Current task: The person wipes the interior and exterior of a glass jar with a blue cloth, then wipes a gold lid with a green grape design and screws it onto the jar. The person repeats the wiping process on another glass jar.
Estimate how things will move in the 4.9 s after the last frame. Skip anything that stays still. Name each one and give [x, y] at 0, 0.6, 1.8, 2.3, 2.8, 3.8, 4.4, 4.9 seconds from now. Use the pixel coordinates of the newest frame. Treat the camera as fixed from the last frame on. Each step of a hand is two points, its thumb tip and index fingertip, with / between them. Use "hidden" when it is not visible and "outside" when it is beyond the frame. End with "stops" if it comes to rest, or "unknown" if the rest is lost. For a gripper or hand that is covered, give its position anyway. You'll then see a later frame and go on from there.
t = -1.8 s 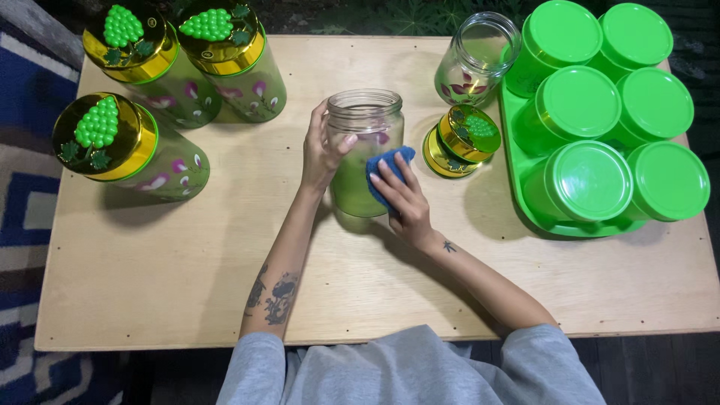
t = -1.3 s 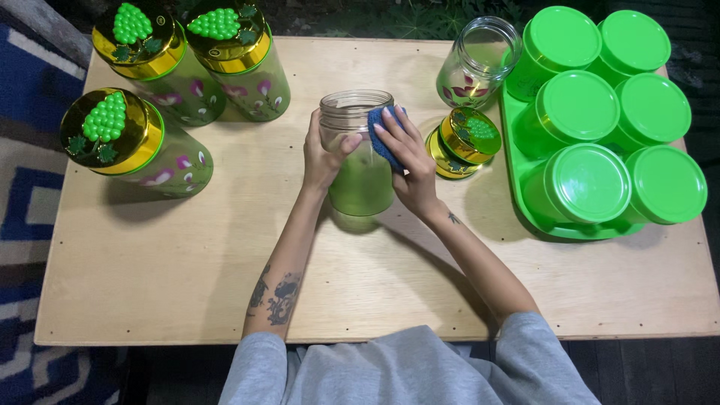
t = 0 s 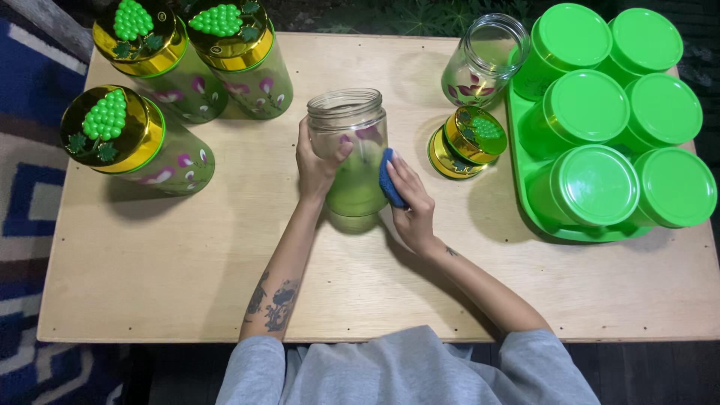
green glass jar with purple flowers: [351, 153] [352, 153] [382, 160] [396, 169] [389, 156] stops
blue cloth: [390, 178] [395, 174] [426, 149] [445, 151] [434, 144] [392, 153] [396, 152] [405, 129]
left hand: [352, 147]/[322, 112] [347, 139]/[324, 112] [328, 132]/[374, 131] [354, 166]/[368, 127] [340, 141]/[369, 136] [341, 138]/[373, 136] [340, 138]/[371, 134] [341, 134]/[371, 126]
right hand: [390, 192]/[386, 163] [394, 165]/[389, 152] [436, 160]/[414, 135] [445, 153]/[428, 142] [439, 144]/[428, 123] [400, 185]/[358, 164] [408, 182]/[361, 164] [403, 163]/[371, 130]

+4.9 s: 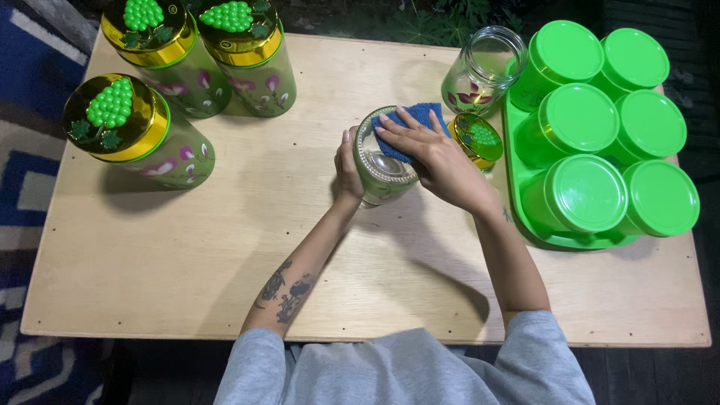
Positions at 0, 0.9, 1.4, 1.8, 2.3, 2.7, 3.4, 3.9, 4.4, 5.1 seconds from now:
blue cloth: [408, 129] [393, 117] [415, 167] [392, 118] [430, 140] [395, 139] [397, 115] [424, 163] [400, 134] [408, 108]
right hand: [405, 163]/[375, 129] [391, 157]/[359, 120] [417, 198]/[383, 167] [386, 147]/[357, 113] [433, 173]/[397, 138] [395, 177]/[357, 146] [391, 151]/[360, 116] [424, 196]/[390, 165] [395, 169]/[361, 131] [414, 118]/[402, 94]

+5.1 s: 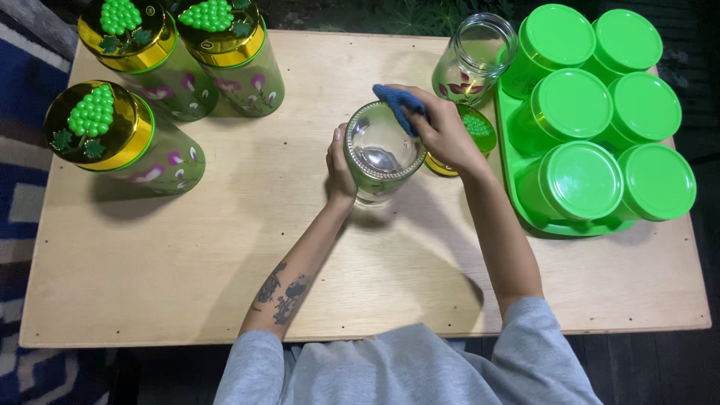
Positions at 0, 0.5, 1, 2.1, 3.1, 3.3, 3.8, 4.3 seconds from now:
green glass jar with purple flowers: [380, 151] [380, 149] [381, 152] [384, 154] [369, 134] [378, 137] [393, 142] [390, 148]
blue cloth: [399, 105] [407, 174] [427, 139] [423, 175] [442, 128] [449, 122] [412, 133] [384, 171]
left hand: [335, 133]/[362, 128] [333, 132]/[363, 129] [335, 132]/[363, 126] [400, 175]/[389, 95] [352, 151]/[301, 103] [358, 173]/[312, 116] [393, 200]/[356, 140] [393, 207]/[356, 145]
right hand: [405, 115]/[392, 91] [392, 193]/[386, 179] [432, 140]/[424, 126] [418, 175]/[426, 150] [438, 137]/[449, 113] [444, 121]/[438, 115] [411, 150]/[413, 128] [399, 182]/[387, 159]

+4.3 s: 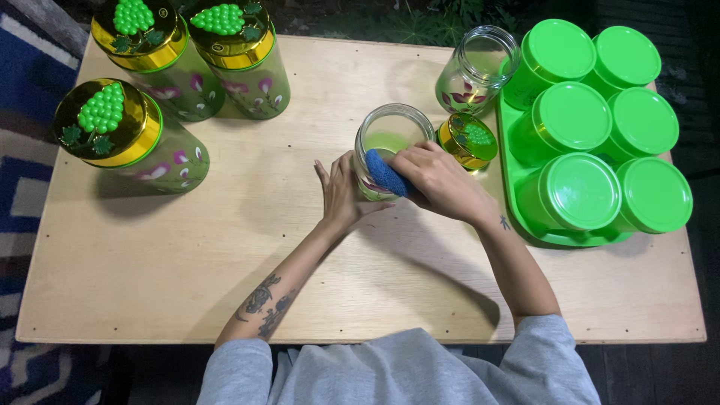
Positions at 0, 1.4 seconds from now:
blue cloth: [386, 173] [426, 122]
left hand: [394, 210]/[359, 148] [395, 195]/[366, 122]
right hand: [401, 184]/[389, 162] [426, 116]/[427, 117]

